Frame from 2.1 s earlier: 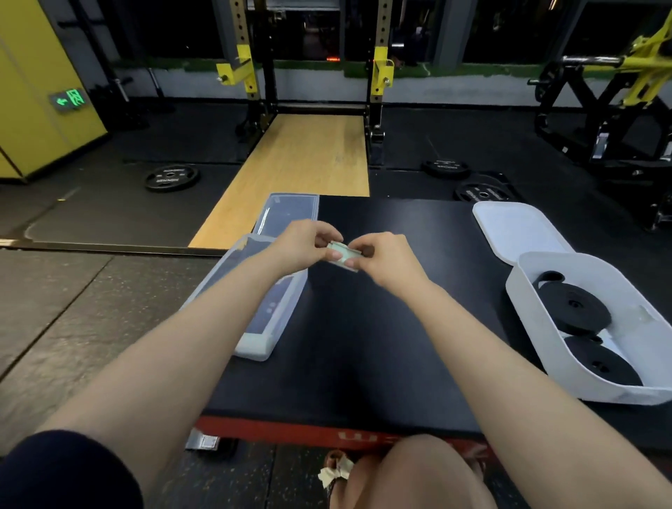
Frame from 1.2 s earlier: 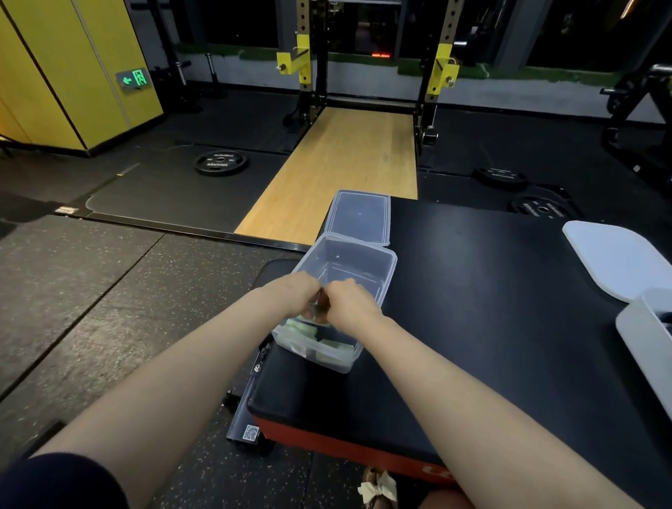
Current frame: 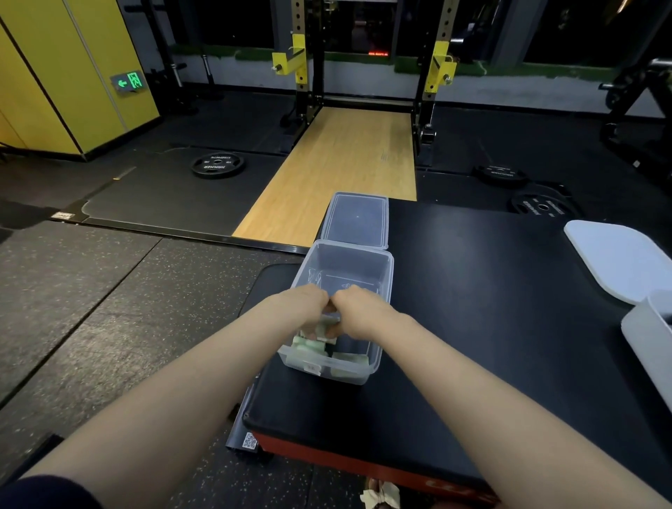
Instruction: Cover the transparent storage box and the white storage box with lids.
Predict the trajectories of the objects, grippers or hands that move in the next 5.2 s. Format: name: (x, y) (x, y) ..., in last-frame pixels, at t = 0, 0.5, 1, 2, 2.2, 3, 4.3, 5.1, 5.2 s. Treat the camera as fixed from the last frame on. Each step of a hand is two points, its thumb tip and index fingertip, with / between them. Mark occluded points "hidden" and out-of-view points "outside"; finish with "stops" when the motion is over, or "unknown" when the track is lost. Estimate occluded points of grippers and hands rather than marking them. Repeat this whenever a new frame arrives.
transparent box lid: (356, 220) (356, 220) (358, 219) (373, 167) (374, 159) (348, 263) (338, 298) (342, 302) (342, 302)
left hand: (310, 333)/(316, 314) (338, 228)/(333, 219) (333, 230)/(336, 228) (328, 176)/(329, 181) (309, 156)/(320, 177) (302, 249)/(316, 253) (300, 279)/(298, 262) (302, 279)/(303, 261) (302, 280)/(304, 261)
right hand: (330, 330)/(330, 314) (375, 235)/(382, 228) (388, 228)/(394, 236) (413, 219)/(404, 199) (419, 201)/(413, 193) (407, 256)/(383, 264) (377, 296)/(396, 273) (373, 295)/(400, 272) (372, 293)/(399, 271)

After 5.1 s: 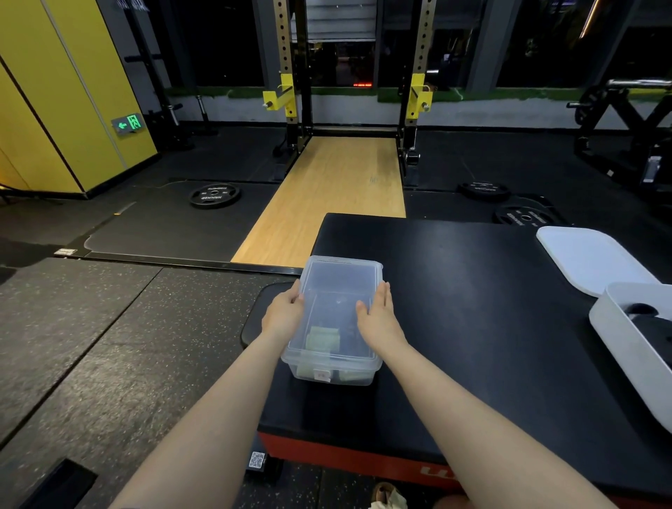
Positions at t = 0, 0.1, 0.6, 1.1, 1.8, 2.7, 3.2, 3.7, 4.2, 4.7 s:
transparent box lid: (336, 310) (336, 309) (280, 298) stops
white box lid: (593, 259) (593, 259) (593, 259) (593, 259) (593, 259) (603, 260) (623, 215) outside outside outside
left hand: (299, 290)/(299, 274) (299, 290)/(300, 274) (352, 275)/(338, 250) (486, 284)/(477, 255) (601, 259)/(586, 253) (564, 276)/(566, 258) (585, 241)/(590, 233) (597, 211)/(591, 241) (661, 257)/(656, 253) (670, 295)/(669, 278)
right hand: (363, 300)/(387, 280) (362, 299)/(385, 278) (407, 295)/(419, 268) (541, 292)/(543, 266) (662, 254)/(663, 243) outside/(669, 284) outside outside outside outside

